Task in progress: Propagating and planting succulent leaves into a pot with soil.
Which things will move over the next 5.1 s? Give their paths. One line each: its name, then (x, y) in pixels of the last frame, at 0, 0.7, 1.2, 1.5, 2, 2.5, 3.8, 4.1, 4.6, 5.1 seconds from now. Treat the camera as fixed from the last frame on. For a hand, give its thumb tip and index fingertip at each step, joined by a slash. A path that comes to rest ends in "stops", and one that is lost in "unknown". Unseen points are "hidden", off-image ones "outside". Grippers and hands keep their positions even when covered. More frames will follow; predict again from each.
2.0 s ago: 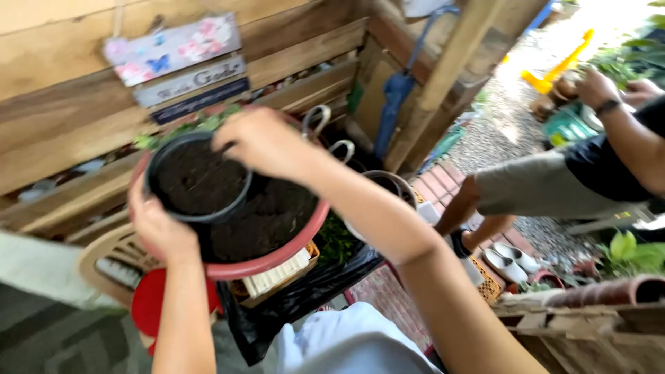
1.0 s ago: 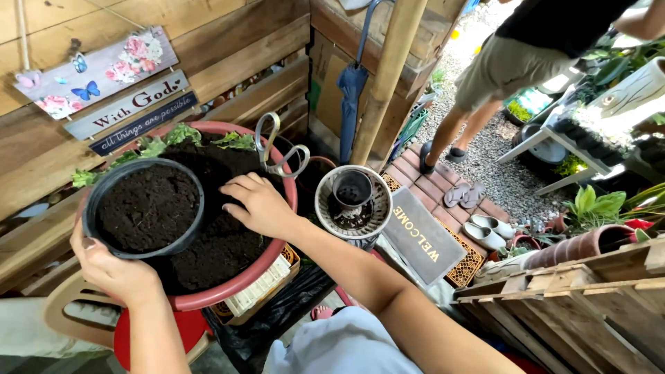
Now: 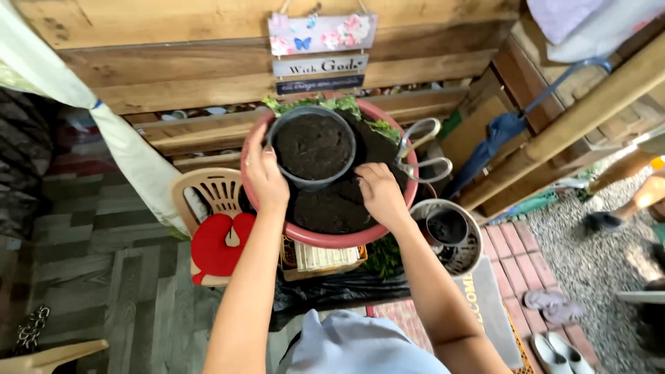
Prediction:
right hand: (361, 183)/(356, 171) (358, 193)/(350, 184) (366, 212)/(365, 208) (380, 121)/(376, 118) (375, 216)/(359, 172) (368, 200)/(356, 181) (329, 150)/(317, 142) (320, 152)/(304, 135) (342, 158)/(333, 122) (294, 182)/(293, 166)

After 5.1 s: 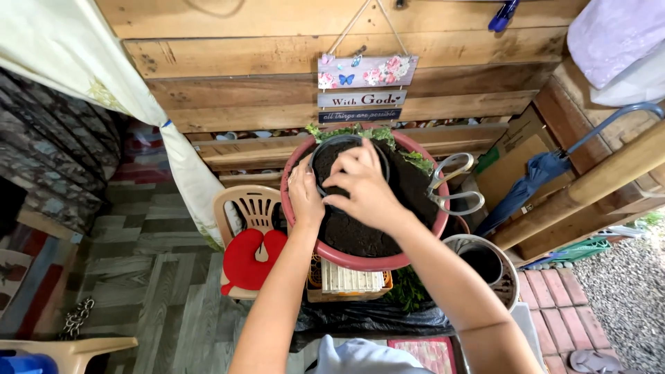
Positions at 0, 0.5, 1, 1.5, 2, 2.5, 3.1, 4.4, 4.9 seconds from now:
right hand: (328, 203)/(328, 188) (416, 151)/(416, 151) (367, 186)/(361, 163) (367, 165)/(357, 152) (407, 233)/(402, 213) (361, 236)/(373, 205) (373, 242)/(372, 212) (368, 166)/(359, 143) (377, 187)/(368, 156)

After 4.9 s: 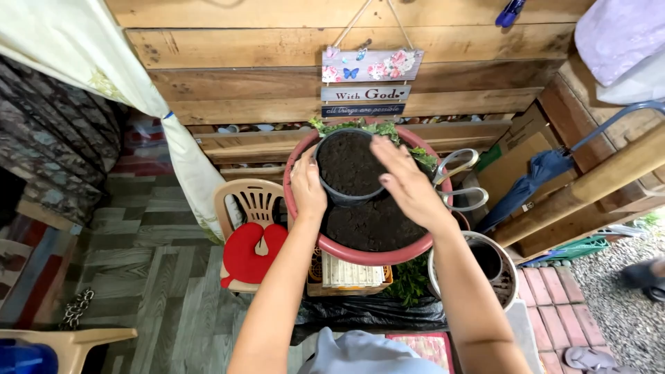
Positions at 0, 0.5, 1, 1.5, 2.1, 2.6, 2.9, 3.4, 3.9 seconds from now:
left hand: (311, 161)/(316, 147) (311, 161)/(317, 144) (297, 158)/(302, 146) (297, 151)/(301, 143) (297, 154)/(305, 143) (300, 155)/(309, 145) (303, 156)/(313, 146) (309, 158)/(313, 145) (303, 160)/(307, 140)
right hand: (382, 176)/(373, 145) (402, 197)/(399, 182) (400, 197)/(396, 181) (401, 219)/(396, 194) (350, 238)/(334, 223) (406, 200)/(398, 186) (379, 234)/(377, 199) (403, 184)/(399, 175) (357, 160)/(350, 151)

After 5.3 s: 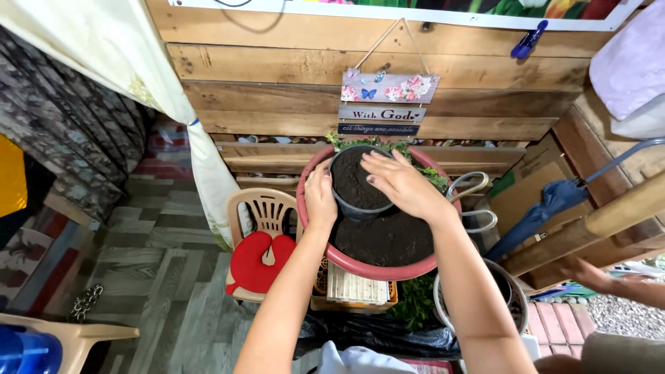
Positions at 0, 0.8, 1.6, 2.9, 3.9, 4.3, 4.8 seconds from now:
left hand: (325, 174)/(330, 161) (326, 173)/(331, 162) (326, 172)/(332, 162) (328, 173)/(334, 161) (327, 179)/(331, 156) (353, 188)/(348, 165) (379, 175)/(374, 151)
right hand: (372, 180)/(362, 164) (376, 194)/(365, 173) (366, 192)/(362, 179) (366, 227)/(359, 190) (390, 215)/(411, 180) stops

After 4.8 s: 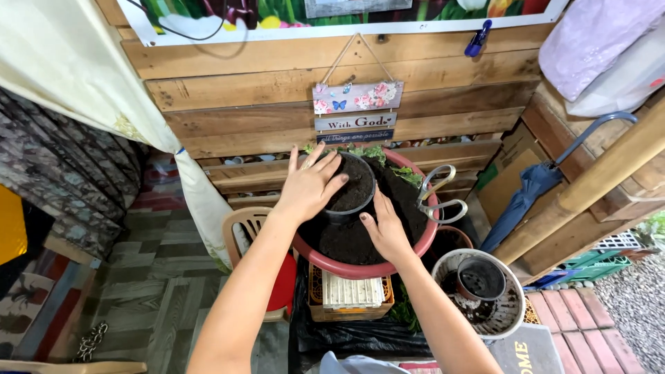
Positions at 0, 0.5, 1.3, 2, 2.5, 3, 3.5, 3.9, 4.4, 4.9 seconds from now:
left hand: (343, 179)/(337, 158) (362, 197)/(363, 181) (366, 184)/(362, 164) (354, 232)/(353, 194) (341, 195)/(333, 165) (367, 204)/(361, 174) (366, 216)/(356, 178) (334, 202)/(313, 170) (354, 196)/(339, 165) (349, 216)/(321, 170)
right hand: (363, 214)/(374, 182) (361, 215)/(372, 184) (359, 214)/(372, 186) (360, 218)/(371, 186) (360, 215)/(370, 184) (360, 214)/(369, 184) (361, 217)/(369, 184) (359, 216)/(368, 187) (359, 215)/(367, 187) (380, 200)/(380, 182)

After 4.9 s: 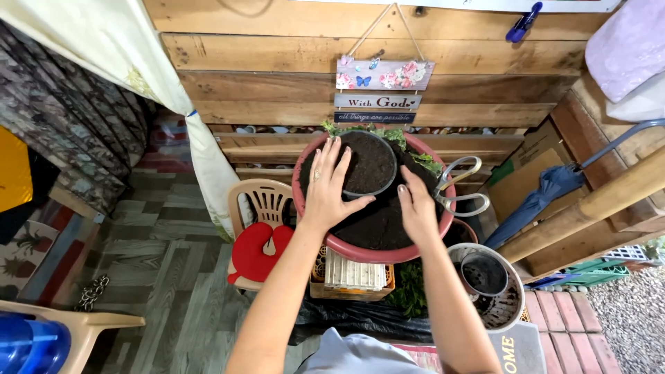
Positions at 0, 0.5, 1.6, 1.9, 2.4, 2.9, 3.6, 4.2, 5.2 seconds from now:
left hand: (374, 199)/(350, 148) (380, 186)/(334, 144) (377, 189)/(319, 146) (375, 190)/(320, 145) (378, 192)/(321, 148) (370, 186)/(321, 147) (375, 192)/(318, 148) (376, 193)/(319, 150) (374, 190)/(331, 151)
right hand: (405, 185)/(406, 167) (381, 223)/(384, 201) (363, 177)/(357, 147) (356, 178)/(348, 151) (354, 162)/(346, 138) (352, 194)/(339, 166) (347, 178)/(336, 150) (348, 171)/(340, 142) (366, 189)/(363, 152)

